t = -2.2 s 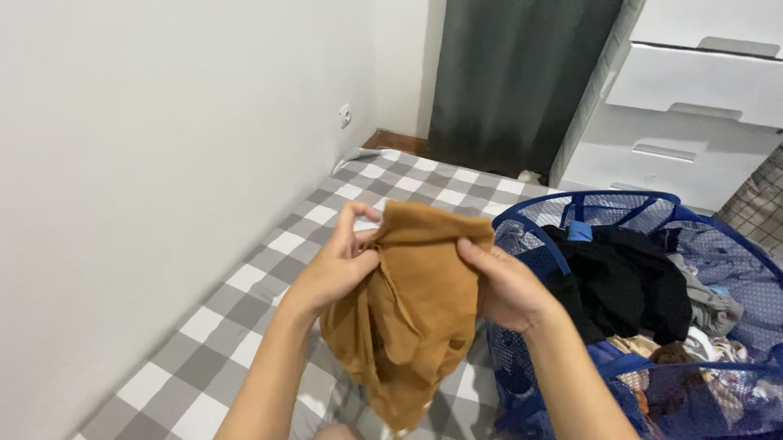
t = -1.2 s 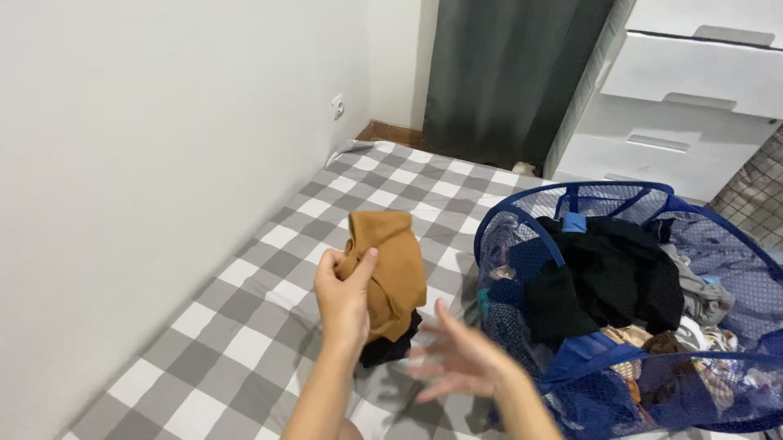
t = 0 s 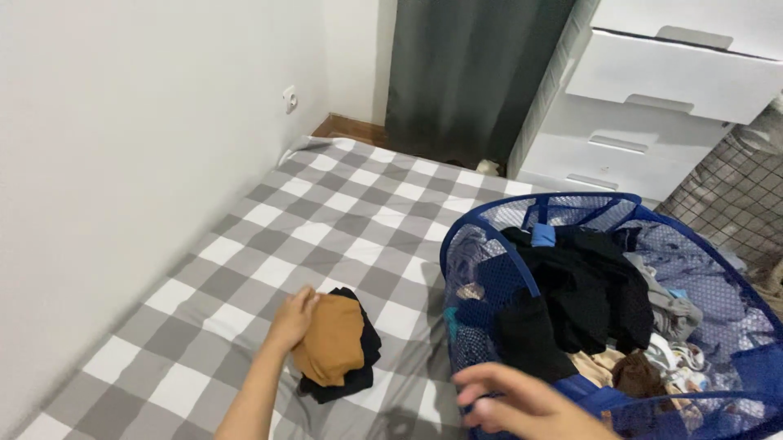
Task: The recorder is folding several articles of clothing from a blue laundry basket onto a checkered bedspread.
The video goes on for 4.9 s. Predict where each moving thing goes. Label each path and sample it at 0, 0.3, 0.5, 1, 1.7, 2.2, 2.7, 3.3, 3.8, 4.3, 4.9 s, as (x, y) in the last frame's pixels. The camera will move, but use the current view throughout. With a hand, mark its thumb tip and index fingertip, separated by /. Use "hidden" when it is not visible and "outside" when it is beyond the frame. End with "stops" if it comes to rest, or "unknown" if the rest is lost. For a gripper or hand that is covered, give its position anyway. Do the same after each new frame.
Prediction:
mustard brown shirt: (330, 339) (351, 331) (360, 342) (336, 364) stops
cream shirt with yellow label: (596, 365) (596, 365) (596, 365) (583, 384) outside (421, 334) (397, 330) (399, 326) (401, 339) (418, 308) (430, 311)
left hand: (317, 298)/(311, 293) (328, 293)/(318, 291) (345, 315)/(333, 311) (376, 337)/(367, 308) (506, 363)/(458, 267) (392, 274)/(398, 254) (338, 306)/(337, 287) (342, 305)/(336, 287) (336, 276)/(334, 278) (363, 263)/(360, 271) (387, 299)/(381, 249)
right hand: (481, 401)/(461, 382) (626, 387)/(603, 359) (712, 343)/(698, 328) (595, 388)/(604, 386) outside/(762, 175) (492, 275)/(483, 247) (449, 298)/(437, 283) (482, 272)/(482, 266) (507, 272)/(487, 280) (462, 248)/(442, 261) (497, 241)/(476, 256)

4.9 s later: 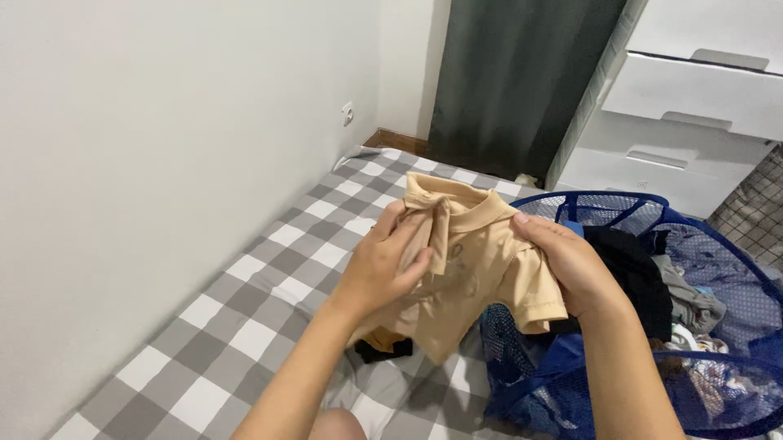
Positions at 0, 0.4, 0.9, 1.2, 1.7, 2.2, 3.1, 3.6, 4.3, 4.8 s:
cream shirt with yellow label: (462, 263) (442, 265) (433, 269) (438, 257) (422, 292) (411, 244) (429, 240) (400, 288) (415, 384) (368, 324)
left hand: (429, 252)/(427, 212) (416, 256)/(425, 206) (467, 272)/(422, 196) (431, 239)/(418, 180) (404, 236)/(372, 188) (404, 222)/(359, 165) (420, 161)/(400, 113) (380, 235)/(382, 184) (371, 358)/(370, 364) (359, 322)/(329, 300)
right hand: (521, 215)/(503, 229) (512, 203)/(487, 210) (492, 204)/(472, 200) (549, 198)/(504, 190) (484, 330)/(430, 317) (435, 341)/(452, 313) (437, 356)/(423, 308) (409, 374)/(385, 355) (442, 390)/(418, 372) (524, 341)/(507, 320)

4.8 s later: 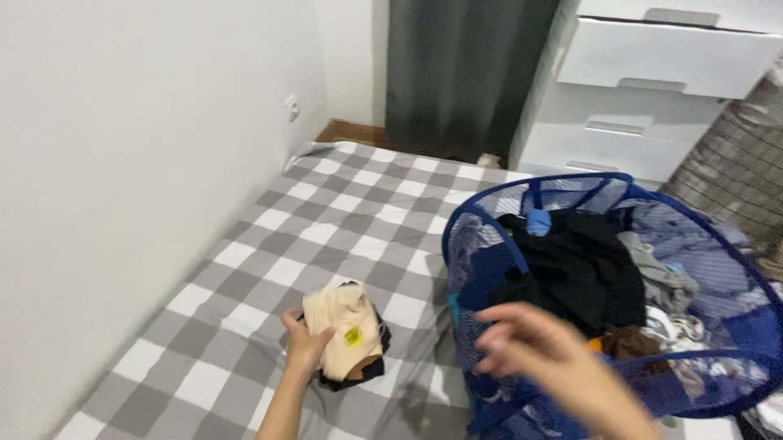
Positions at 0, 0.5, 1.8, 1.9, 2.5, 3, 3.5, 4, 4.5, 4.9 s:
dark brown shorts: (628, 345) (626, 345) (459, 228) (417, 243) (415, 227) (410, 259) (353, 237) (393, 293) (371, 296) (379, 284)
left hand: (332, 328)/(297, 309) (366, 335)/(356, 305) (393, 159)/(373, 140) (369, 161)/(349, 133) (358, 179)/(330, 170) (374, 190)/(360, 179) (363, 166)/(361, 138) (325, 202)/(369, 200) (368, 282)/(371, 235) (380, 299)/(361, 247)
right hand: (501, 341)/(482, 318) (623, 353)/(622, 342) (524, 143)/(536, 126) (510, 149)/(515, 142) (521, 166)/(517, 141) (460, 179)/(464, 157) (443, 174)/(454, 126) (426, 226)/(412, 232) (428, 288)/(422, 249) (415, 235)/(417, 232)

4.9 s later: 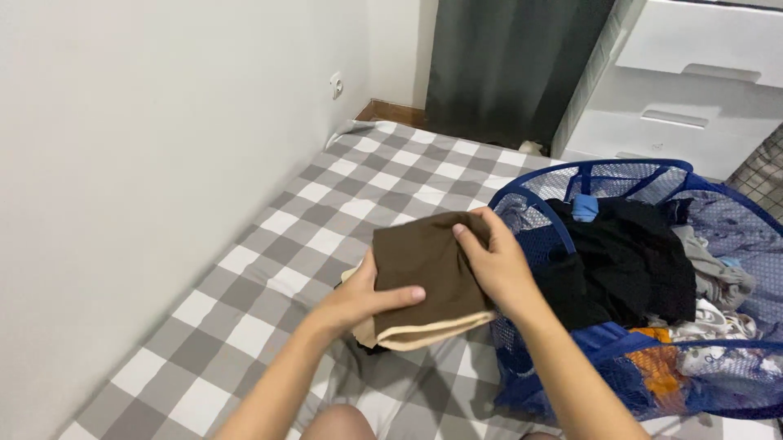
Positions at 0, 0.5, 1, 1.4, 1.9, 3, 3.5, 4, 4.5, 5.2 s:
dark brown shorts: (428, 279) (283, 304) (284, 315) stops
orange shorts: (656, 358) (656, 358) (640, 367) (696, 258) (515, 251) (435, 258) (443, 279) (440, 262) (449, 234) (461, 290)
left hand: (416, 292)/(397, 239) (260, 320)/(260, 306) (267, 320)/(236, 305) (397, 237)/(408, 210) (466, 185)/(466, 179) (379, 201)/(394, 176) (356, 224)/(374, 219) (402, 195)/(386, 192) (474, 195)/(440, 170) (437, 259)/(414, 201)
right hand: (454, 229)/(456, 227) (584, 240)/(575, 230) (631, 366)/(638, 354) (725, 249)/(740, 229) (495, 232)/(490, 221) (500, 220)/(536, 231) (497, 244)/(510, 224) (500, 202)/(518, 197) (470, 189)/(457, 177) (472, 243)/(463, 229)

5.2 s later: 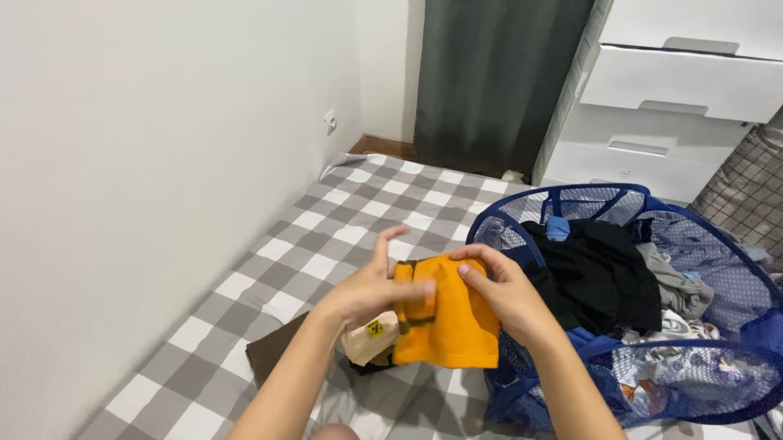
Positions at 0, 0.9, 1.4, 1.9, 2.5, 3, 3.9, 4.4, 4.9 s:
orange shorts: (447, 312) (298, 353) (282, 367) stops
large black garment: (602, 275) (602, 275) (603, 286) (628, 293) (660, 303) stops
khaki shorts: hidden hidden hidden (557, 286) (557, 286) (557, 286) (612, 247) (467, 292) (446, 280)
left hand: (427, 286)/(405, 232) (259, 352)/(265, 345) (265, 341)/(254, 326) (401, 298)/(405, 276) (520, 336)/(539, 303) (533, 398)/(553, 383) (531, 269)/(463, 181) (426, 218)/(414, 220) (431, 219)/(429, 184)
right hand: (460, 271)/(452, 257) (629, 262)/(630, 252) (586, 319)/(588, 279) unknown

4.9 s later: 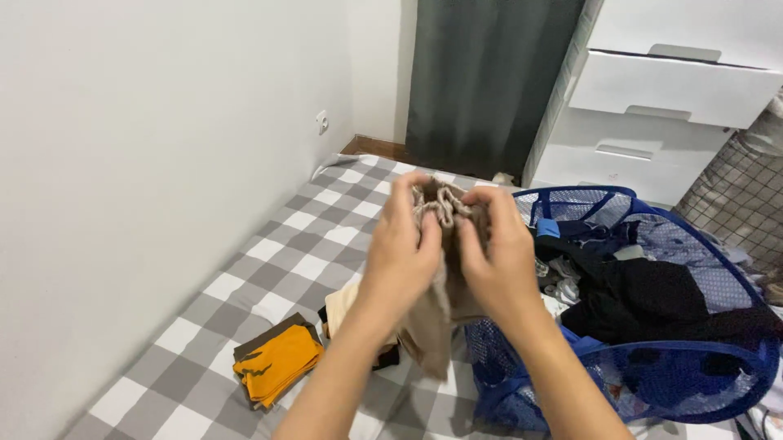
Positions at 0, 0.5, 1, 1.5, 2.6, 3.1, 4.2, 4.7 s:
khaki shorts: (438, 275) (431, 322) (410, 278) (390, 321) (278, 368) (256, 362) (267, 362) (267, 362)
black Stitch T-shirt: hidden hidden hidden hidden hidden hidden (721, 190) (440, 248)
left hand: (424, 216)/(423, 182) (411, 239)/(428, 226) (401, 223)/(385, 202) (387, 336)/(383, 271) (309, 373)/(282, 339) (294, 379)/(303, 343) (573, 280)/(551, 221) (296, 177)/(293, 165)
right hand: (466, 220)/(472, 198) (465, 240)/(458, 218) (434, 265)/(456, 202) (407, 315)/(402, 241) (524, 306)/(529, 298) (510, 326)/(508, 320) outside (579, 155)/(583, 144)

